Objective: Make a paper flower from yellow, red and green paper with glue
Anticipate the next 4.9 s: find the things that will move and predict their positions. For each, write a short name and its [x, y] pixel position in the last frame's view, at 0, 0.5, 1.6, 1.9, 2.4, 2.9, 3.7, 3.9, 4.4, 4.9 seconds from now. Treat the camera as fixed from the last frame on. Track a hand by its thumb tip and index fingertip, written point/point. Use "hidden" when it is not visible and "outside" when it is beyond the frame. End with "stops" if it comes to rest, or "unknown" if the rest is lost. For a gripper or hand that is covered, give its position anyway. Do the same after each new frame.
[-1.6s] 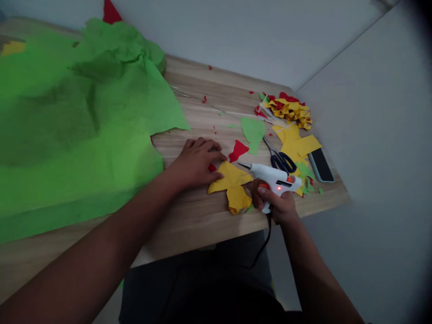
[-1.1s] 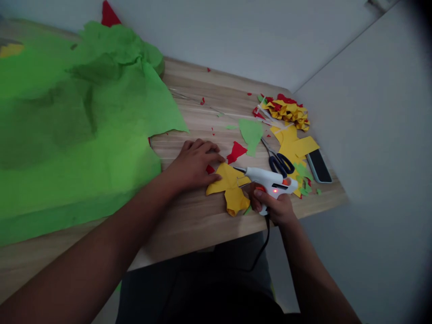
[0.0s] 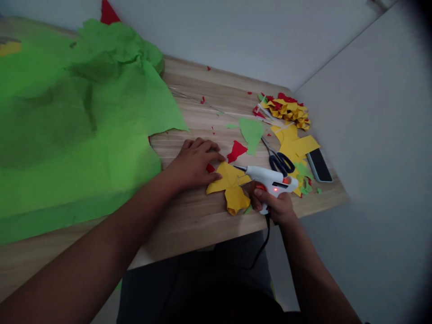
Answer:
white hot glue gun: [271, 181] [271, 181] [269, 182] [269, 182] [269, 182] [276, 176] [278, 171] [279, 172] [285, 175] [284, 176]
left hand: [220, 176]/[224, 162] [220, 176]/[224, 162] [241, 170]/[238, 165] [237, 160]/[234, 159] [214, 132]/[207, 148] [214, 141]/[205, 148] [217, 154]/[218, 152] stops
right hand: [254, 190]/[258, 203] [253, 190]/[258, 202] [250, 192]/[255, 202] [250, 191]/[256, 203] [251, 191]/[256, 203] [262, 186]/[259, 189] [275, 181]/[265, 182] [274, 182]/[268, 187] [271, 186]/[274, 196] [271, 186]/[274, 196]

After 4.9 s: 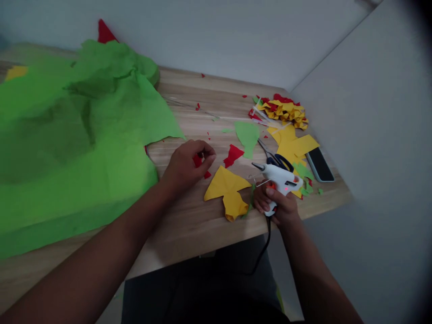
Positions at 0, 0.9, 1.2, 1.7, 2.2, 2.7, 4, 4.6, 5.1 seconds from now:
white hot glue gun: [280, 178] [280, 177] [281, 178] [279, 177] [270, 180] [271, 178] [274, 177] stops
left hand: [211, 157]/[211, 157] [199, 144]/[199, 145] [200, 144]/[199, 145] [200, 144]/[200, 145] [229, 174]/[232, 147] [211, 149]/[218, 139] [211, 145]/[204, 149] [209, 142]/[211, 147] [211, 145]/[197, 151]
right hand: [267, 189]/[271, 199] [268, 189]/[272, 199] [268, 189]/[272, 199] [268, 188]/[269, 195] [256, 190]/[257, 196] [256, 189]/[256, 196] [261, 188]/[259, 193] stops

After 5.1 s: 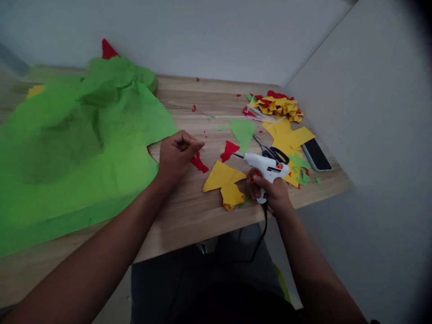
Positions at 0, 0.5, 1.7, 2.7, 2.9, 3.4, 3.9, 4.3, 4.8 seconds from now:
white hot glue gun: [266, 167] [269, 170] [270, 169] [267, 169] [263, 171] [266, 172] [260, 172] [249, 170] [246, 169]
left hand: [205, 141]/[193, 147] [199, 140]/[190, 146] [203, 140]/[195, 146] [196, 132]/[186, 148] [195, 133]/[184, 147] [193, 136]/[184, 147] [215, 179]/[220, 164] stops
right hand: [253, 177]/[251, 183] [253, 179]/[258, 189] [253, 179]/[259, 189] [250, 179]/[257, 188] [247, 180]/[254, 191] [248, 182]/[256, 194] [247, 182]/[251, 189] [240, 178]/[243, 181] [236, 178]/[237, 175]

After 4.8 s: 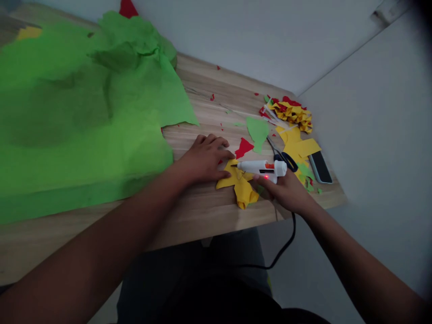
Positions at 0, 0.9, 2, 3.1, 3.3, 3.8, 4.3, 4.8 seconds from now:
white hot glue gun: [263, 168] [261, 168] [261, 168] [283, 158] [279, 161] [262, 165] [264, 164] [277, 157]
red paper petal: hidden [230, 156] [211, 166] [228, 147] [227, 154] [223, 173] [224, 174] [227, 161]
left hand: [229, 175]/[232, 159] [228, 155]/[224, 154] [216, 159]/[217, 148] [229, 150]/[225, 151] [234, 160]/[229, 159] [224, 174]/[227, 175] [223, 173]/[226, 174] [230, 158]/[227, 160]
right hand: [253, 176]/[250, 174] [253, 176]/[258, 182] [254, 175]/[258, 181] [272, 160]/[269, 172] [265, 166]/[264, 170] [254, 173]/[256, 177] [258, 170]/[261, 174] [266, 156]/[260, 165]

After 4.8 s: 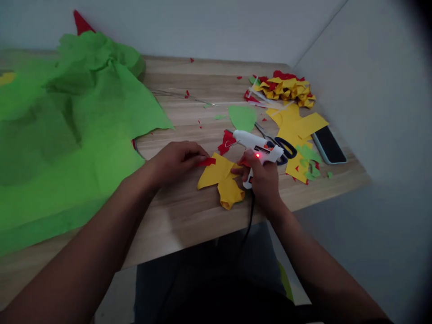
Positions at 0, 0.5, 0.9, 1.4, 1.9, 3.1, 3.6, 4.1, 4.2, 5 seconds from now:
white hot glue gun: [259, 148] [262, 148] [263, 147] [264, 147] [265, 147] [288, 153] [282, 164] [274, 157] [267, 159] [254, 164]
red paper petal: [207, 161] [207, 158] [208, 153] [208, 157] [203, 150] [214, 158] stops
left hand: [207, 158]/[208, 160] [209, 154]/[201, 148] [212, 150]/[199, 142] [209, 151]/[208, 144] [207, 177]/[216, 160] [220, 138]/[215, 140] [220, 142]/[219, 144] [215, 139]/[217, 136] [215, 145]/[220, 143] [213, 171]/[216, 164]
right hand: [245, 149]/[243, 160] [248, 148]/[246, 159] [250, 147]/[247, 158] [251, 146]/[249, 158] [251, 147]/[248, 159] [273, 153]/[263, 165] [276, 170]/[265, 180] [262, 161]/[258, 173] [252, 165]/[255, 177] [240, 172]/[252, 181]

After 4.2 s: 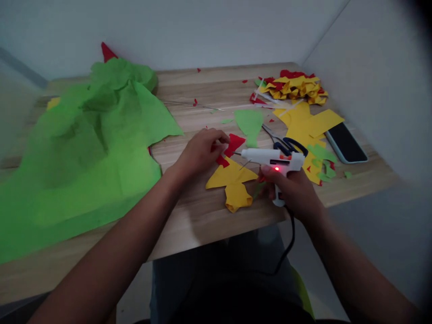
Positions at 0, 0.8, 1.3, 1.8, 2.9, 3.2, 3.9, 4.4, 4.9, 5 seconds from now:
white hot glue gun: [273, 160] [261, 165] [258, 164] [258, 163] [257, 160] [256, 160] [271, 151] [266, 155] [258, 158] [258, 158]
left hand: [222, 148]/[227, 146] [221, 173]/[224, 166] [221, 172]/[224, 166] [220, 172]/[224, 167] [220, 172]/[225, 166] [221, 172]/[225, 166] [220, 170]/[224, 166] [220, 170]/[218, 168] stops
right hand: [258, 167]/[263, 178] [247, 174]/[259, 183] [248, 174]/[256, 181] [248, 172]/[254, 177] [248, 170]/[253, 173] [248, 170]/[258, 176] [255, 163]/[270, 174] [252, 166]/[262, 175] [248, 167]/[250, 170] [250, 168]/[251, 169]

